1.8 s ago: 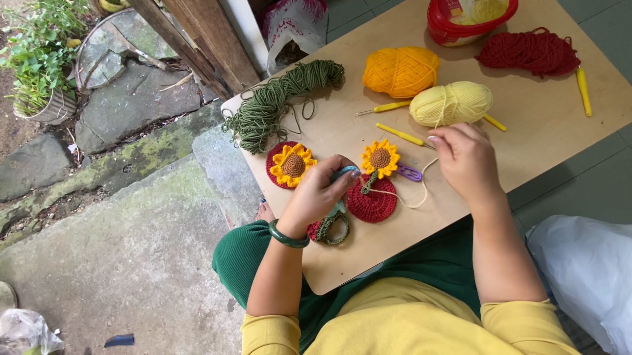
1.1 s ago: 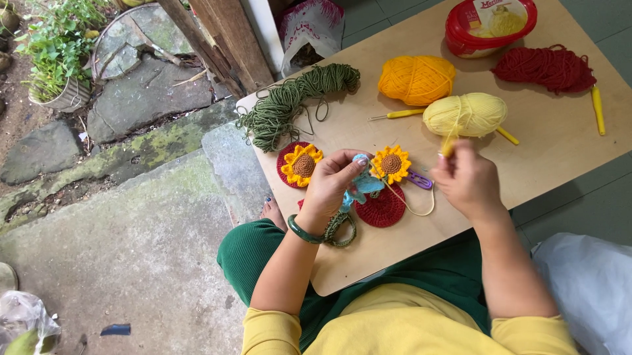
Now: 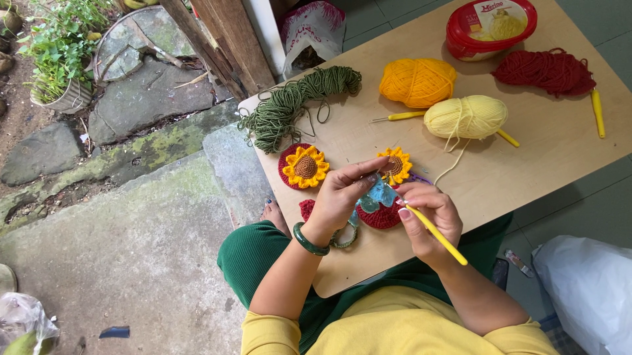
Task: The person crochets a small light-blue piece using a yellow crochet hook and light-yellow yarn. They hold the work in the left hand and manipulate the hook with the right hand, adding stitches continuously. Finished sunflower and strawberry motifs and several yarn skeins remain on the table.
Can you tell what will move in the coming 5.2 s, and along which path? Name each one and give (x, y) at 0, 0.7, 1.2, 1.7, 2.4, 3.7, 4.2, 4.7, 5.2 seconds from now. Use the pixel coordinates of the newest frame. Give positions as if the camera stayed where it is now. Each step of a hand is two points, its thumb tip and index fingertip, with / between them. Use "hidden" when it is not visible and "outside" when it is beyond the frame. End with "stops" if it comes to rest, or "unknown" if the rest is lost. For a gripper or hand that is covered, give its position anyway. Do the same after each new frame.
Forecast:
yellow crochet hook: (431, 227) (431, 226) (428, 227) (427, 227) (438, 198) (436, 193) (424, 197) stops
light-blue crochet piece: (378, 193) (384, 183) (385, 183) (385, 183) (376, 210) (374, 202) (379, 200) (377, 200) (379, 211)
light-yellow yarn strand: (440, 176) (442, 175) (443, 176) (443, 175) (391, 191) (401, 183) (396, 185) (402, 185) (396, 185)
left hand: (377, 179)/(386, 157) (384, 188)/(377, 150) (381, 185)/(375, 149) (381, 188)/(376, 150) (381, 193)/(394, 175) (395, 187)/(394, 178) (392, 182)/(393, 178) (402, 190)/(404, 181) (390, 184)/(391, 186)
right hand: (400, 208)/(407, 205) (404, 206)/(409, 204) (403, 207)/(407, 203) (400, 208)/(404, 204) (413, 190)/(398, 169) (405, 184)/(401, 183) (402, 191)/(397, 194) (405, 189)/(404, 197) (400, 190)/(399, 189)

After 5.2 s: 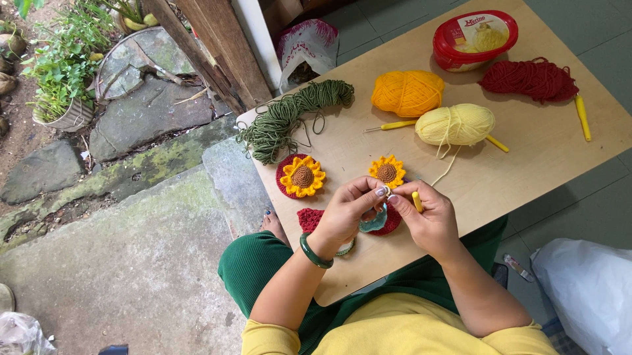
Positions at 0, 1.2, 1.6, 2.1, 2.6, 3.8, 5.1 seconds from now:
yellow crochet hook: (417, 201) (408, 216) (412, 215) (428, 218) (425, 215) (424, 206) (428, 205)
light-blue crochet piece: (374, 218) (374, 208) (372, 218) (364, 201) hidden (353, 190) hidden

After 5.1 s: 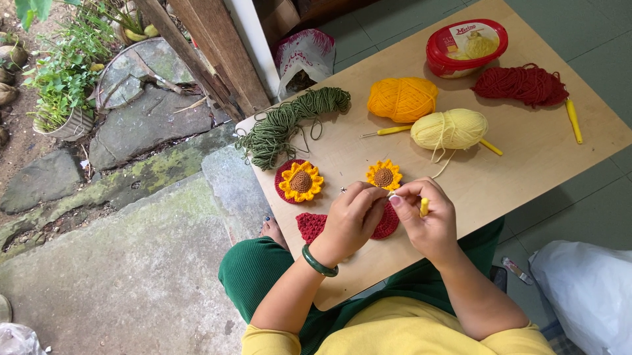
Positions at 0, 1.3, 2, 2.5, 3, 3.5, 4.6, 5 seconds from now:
yellow crochet hook: (424, 207) (430, 192) (437, 192) (472, 207) (454, 221) (427, 221) (460, 205) (461, 200)
light-blue crochet piece: hidden (337, 189) (352, 207) (364, 215) (359, 205) (360, 208) (364, 216) (355, 194)
light-yellow yarn strand: (390, 194) (393, 194) (397, 191) (404, 190) (400, 186) (402, 183) (406, 190) (413, 196)
left hand: (383, 198)/(386, 193) (379, 194)/(382, 193) (383, 208)/(380, 179) (380, 196)/(383, 194) (378, 194)/(380, 191) (380, 197)/(383, 194) (381, 212)/(371, 203) (347, 206)/(335, 163)
right hand: (393, 196)/(397, 193) (399, 192)/(393, 198) (407, 187)/(406, 190) (460, 184)/(422, 193) (420, 205)/(418, 206) (401, 209)/(411, 203) (433, 192)/(438, 193) (432, 196)/(442, 196)

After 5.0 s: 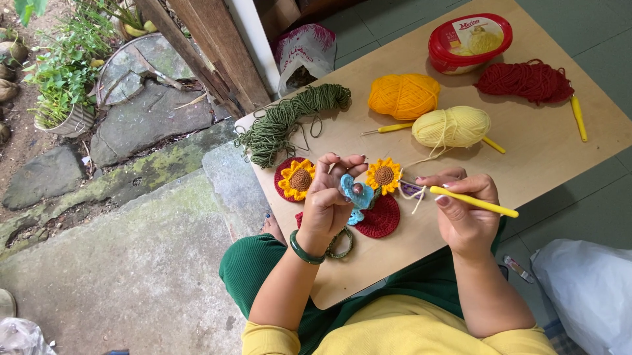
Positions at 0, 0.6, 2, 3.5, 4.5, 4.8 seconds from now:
yellow crochet hook: (464, 199) (439, 207) (436, 211) (432, 213) (422, 218) (426, 219)
light-blue crochet piece: (357, 192) (364, 209) (366, 209) (360, 193) (365, 209) (362, 210)
light-yellow yarn strand: (416, 194) (395, 192) (395, 187) (389, 187) (390, 180) (388, 180)
left hand: (348, 204)/(336, 160) (362, 204)/(353, 170) (371, 183)/(371, 178) (364, 183)/(364, 161) (379, 194)/(377, 185) (377, 192)/(373, 182)
right hand: (435, 195)/(445, 194) (410, 201)/(417, 200) (409, 201)/(416, 199) (405, 204)/(404, 198) (400, 212)/(394, 206) (403, 212)/(396, 204)

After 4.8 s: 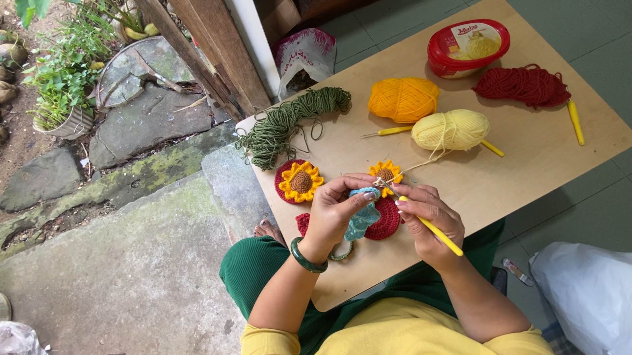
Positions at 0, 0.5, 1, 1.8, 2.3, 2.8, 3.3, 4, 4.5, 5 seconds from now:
yellow crochet hook: (425, 221) (427, 218) (427, 226) (429, 229) (431, 229) (422, 222) (410, 220) (415, 214) (409, 218) (404, 224)
light-blue crochet piece: (361, 212) (362, 207) (365, 217) (365, 217) (361, 217) (357, 201) stops
left hand: (376, 195)/(372, 185) (370, 189)/(368, 181) (382, 208)/(380, 196) (380, 206)/(380, 195) (374, 203)/(372, 193) (355, 176)/(355, 173) (357, 175)/(358, 170) (353, 175)/(364, 171) (358, 179)/(360, 174) (359, 180)/(361, 174)
right hand: (401, 214)/(395, 207) (405, 212)/(401, 201) (403, 222)/(398, 214) (404, 221)/(399, 217) (406, 222)/(401, 216) (395, 213)/(397, 206) (386, 208)/(387, 202) (388, 202)/(395, 198) (383, 206)/(393, 201) (379, 208)/(390, 206)

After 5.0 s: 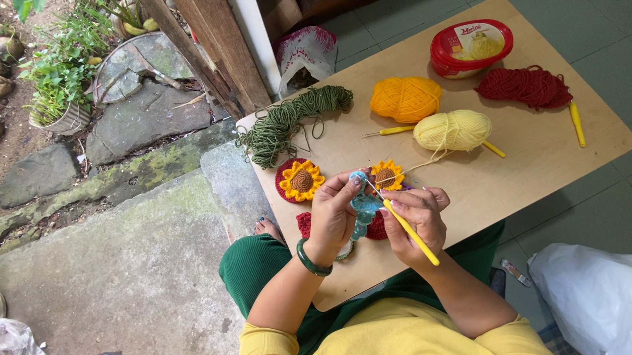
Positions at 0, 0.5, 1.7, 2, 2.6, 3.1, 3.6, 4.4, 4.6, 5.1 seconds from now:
yellow crochet hook: (406, 226) (406, 226) (409, 231) (406, 231) (411, 230) (407, 237) stops
light-blue crochet piece: (363, 201) (365, 202) (367, 203) (368, 203) (371, 205) (372, 205) (371, 205) (372, 206) (373, 207) (380, 209)
left hand: (361, 181)/(363, 175) (363, 181)/(365, 176) (360, 183)/(363, 179) (363, 183)/(367, 180) (368, 186)/(371, 182) (369, 187)/(370, 180) (367, 186)/(369, 178) (369, 187)/(371, 177) (370, 189)/(372, 178) (382, 199)/(380, 186)
right hand: (381, 210)/(393, 208) (382, 210)/(392, 208) (387, 212)/(398, 212) (384, 212)/(396, 212) (388, 211)/(401, 209) (384, 215)/(397, 216) (385, 219)/(400, 219) (385, 214)/(399, 215) stops

